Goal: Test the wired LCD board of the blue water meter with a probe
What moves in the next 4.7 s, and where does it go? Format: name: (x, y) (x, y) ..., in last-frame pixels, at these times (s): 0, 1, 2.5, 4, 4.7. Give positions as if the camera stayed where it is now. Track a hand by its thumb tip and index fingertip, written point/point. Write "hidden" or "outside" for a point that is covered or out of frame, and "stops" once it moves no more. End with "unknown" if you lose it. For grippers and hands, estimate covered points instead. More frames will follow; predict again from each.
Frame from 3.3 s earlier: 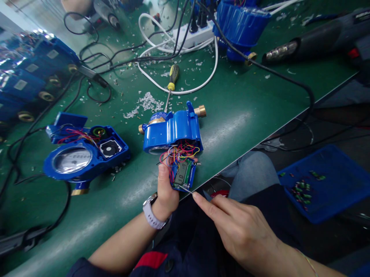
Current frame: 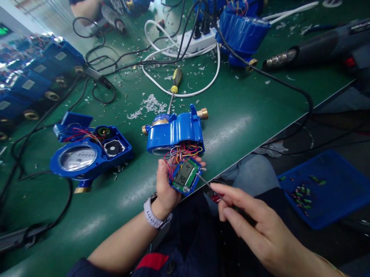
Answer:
blue water meter with wired LCD board: (176, 138) (172, 140) (172, 153) (153, 161) (169, 148)
thin metal probe: (210, 187) (185, 90) stops
left hand: (161, 157)/(193, 155) (158, 154)/(189, 155) (172, 142)/(163, 128) (134, 145)/(158, 127) (142, 142)/(155, 125)
right hand: (226, 204)/(210, 186) (198, 203)/(191, 179) (198, 179)/(167, 124) (174, 140)/(121, 102) (179, 127)/(193, 100)

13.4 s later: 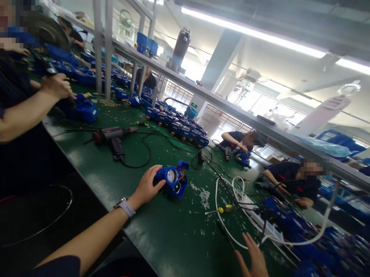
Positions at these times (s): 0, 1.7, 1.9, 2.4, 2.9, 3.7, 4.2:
blue water meter with wired LCD board: (172, 179) (200, 222) (199, 223) (200, 223) (198, 221) (204, 224) (203, 222)
left hand: (163, 180)/(161, 167) (195, 220)/(194, 199) (193, 221)/(193, 200) (193, 220)/(193, 199) (191, 215)/(191, 198) (207, 238)/(208, 228) (203, 225)/(203, 225)

